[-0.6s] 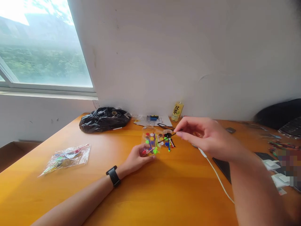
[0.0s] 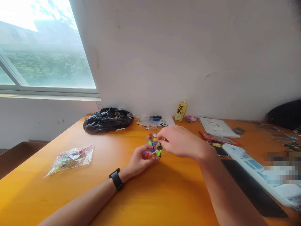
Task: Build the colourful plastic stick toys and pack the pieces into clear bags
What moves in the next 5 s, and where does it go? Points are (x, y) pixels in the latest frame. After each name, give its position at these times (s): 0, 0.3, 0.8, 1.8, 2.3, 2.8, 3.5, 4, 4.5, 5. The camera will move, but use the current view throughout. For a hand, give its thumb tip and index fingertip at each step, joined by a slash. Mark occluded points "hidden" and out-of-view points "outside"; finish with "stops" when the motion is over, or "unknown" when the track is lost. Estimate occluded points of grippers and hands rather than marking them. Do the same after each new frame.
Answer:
clear bag of colourful stick toys: (152, 150) (155, 151) (161, 160) (160, 173) (158, 176) (159, 175) (160, 173) (159, 172) (160, 174) (161, 171)
black arrow spinner toy: (160, 148) (162, 151) (165, 155) hidden hidden hidden hidden hidden hidden hidden
left hand: (160, 157)/(160, 151) (161, 157)/(161, 153) (159, 156)/(162, 153) (159, 150)/(160, 153) (157, 152)/(156, 149) (151, 149)/(153, 149) (154, 151)/(154, 151) (156, 152)/(153, 152) (158, 152)/(157, 154) (156, 153)/(155, 154)
right hand: (166, 144)/(169, 149) (163, 142)/(170, 150) (166, 147)/(166, 149) (163, 151)/(165, 156) (165, 151)/(163, 151) (168, 151)/(165, 153) (166, 150)/(164, 150) (165, 151)/(163, 146) (164, 152)/(162, 151) (167, 151)/(164, 153)

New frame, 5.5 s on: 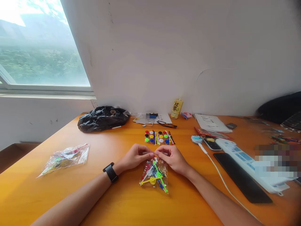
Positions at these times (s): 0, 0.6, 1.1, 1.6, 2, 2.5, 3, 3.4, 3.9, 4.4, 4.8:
clear bag of colourful stick toys: (155, 173) (152, 167) (149, 170) (149, 170) (152, 171) (150, 176) (152, 172) (154, 172) (156, 173) (153, 171) (154, 171)
left hand: (156, 155)/(155, 158) (153, 146)/(150, 151) (156, 154)/(151, 155) (156, 150)/(153, 154) (156, 153)/(153, 151) (156, 154)/(155, 152) (152, 148)/(153, 146) (153, 150)/(151, 150) (155, 152)/(154, 152) (154, 151)/(152, 151) (155, 152)/(155, 153)
right hand: (155, 153)/(155, 155) (159, 147)/(158, 151) (158, 147)/(157, 151) (156, 151)/(155, 148) (158, 149)/(157, 151) (156, 151)/(154, 152) (158, 149)/(154, 145) (159, 150)/(154, 148) (158, 150)/(155, 148) (157, 152)/(154, 148) (156, 151)/(154, 150)

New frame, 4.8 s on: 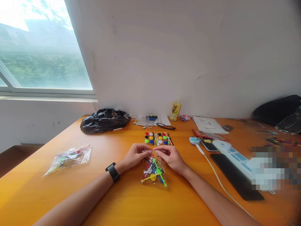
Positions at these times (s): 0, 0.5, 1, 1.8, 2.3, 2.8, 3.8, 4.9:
clear bag of colourful stick toys: (153, 170) (154, 166) (153, 165) (153, 170) (153, 171) (153, 166) (108, 150) (101, 147)
left hand: (155, 152)/(155, 153) (151, 150)/(152, 150) (152, 150)/(153, 149) (156, 154)/(154, 158) (155, 154)/(150, 158) (151, 147)/(145, 155) (118, 155)/(120, 155) (147, 154)/(153, 141)
right hand: (156, 152)/(153, 151) (158, 151)/(153, 149) (159, 150)/(154, 149) (154, 153)/(153, 156) (156, 153)/(157, 156) (159, 149)/(158, 149) (154, 154)/(157, 161) (155, 154)/(154, 145)

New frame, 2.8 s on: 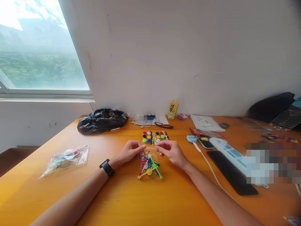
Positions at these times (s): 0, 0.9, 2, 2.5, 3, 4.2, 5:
clear bag of colourful stick toys: (150, 164) (104, 150) (98, 147) stops
green plastic disc: (144, 141) (144, 141) (145, 140) (146, 146) hidden (148, 157) (148, 157)
green plastic arrow stick: (153, 139) (153, 139) (153, 139) (153, 139) (155, 144) (149, 152) (146, 155)
left hand: (148, 146)/(142, 154) (115, 155)/(117, 155) (144, 153)/(150, 141) (147, 158)/(154, 152) (147, 158)/(156, 157) (149, 160)/(146, 158) (148, 159)/(147, 158)
right hand: (156, 148)/(155, 148) (152, 153)/(155, 160) (152, 153)/(152, 144) (154, 153)/(153, 147) (155, 151)/(155, 149) (155, 151)/(155, 154) (152, 155)/(150, 157)

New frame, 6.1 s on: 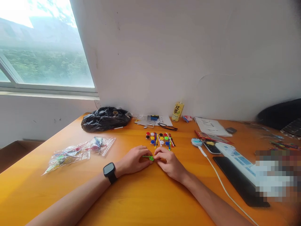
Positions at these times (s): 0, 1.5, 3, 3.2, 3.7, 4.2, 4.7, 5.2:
green plastic disc: (151, 158) (151, 158) (151, 158) (151, 158) (151, 158) (151, 158) (144, 153) (137, 149)
green plastic arrow stick: (150, 157) (152, 158) (152, 158) (152, 158) (152, 158) (152, 160) (140, 152) (129, 144)
yellow plastic arrow stick: (156, 141) (156, 141) (156, 141) (155, 139) (155, 146) (160, 141) (161, 138) (161, 135)
left hand: (152, 161)/(151, 160) (144, 143)/(146, 142) (149, 149)/(155, 143) (150, 149)/(156, 145) (149, 149)/(153, 143) (155, 168)/(158, 158) (135, 146)/(140, 146) (145, 152)/(147, 154)
right hand: (157, 158)/(154, 163) (162, 145)/(160, 148) (155, 154)/(153, 143) (155, 152)/(153, 144) (157, 151)/(152, 144) (164, 144)/(161, 143) stops

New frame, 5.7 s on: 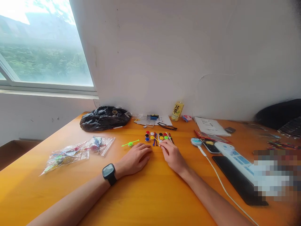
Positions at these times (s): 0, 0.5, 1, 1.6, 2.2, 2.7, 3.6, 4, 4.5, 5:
yellow plastic disc: (152, 137) (152, 137) (154, 158) (151, 159) stops
yellow plastic arrow stick: (157, 141) (159, 144) (161, 156) (157, 156) (153, 159) (150, 159) (150, 159) (152, 160) (153, 162) (153, 162)
left hand: (150, 157)/(155, 154) (153, 165)/(158, 149) (154, 162)/(155, 156) (154, 164)/(153, 160) (153, 162)/(151, 162) (154, 162)/(152, 162) (153, 160)/(152, 163) (151, 161)/(151, 164) (147, 149)/(153, 147) (157, 173)/(161, 157)
right hand: (163, 146)/(157, 146) (161, 147)/(158, 150) (164, 147)/(174, 159) (162, 147)/(165, 157) (152, 157)/(155, 157) (153, 157)/(154, 156) (152, 157)/(153, 157) (152, 158)/(152, 158) (162, 143)/(160, 150) (161, 145)/(161, 151)

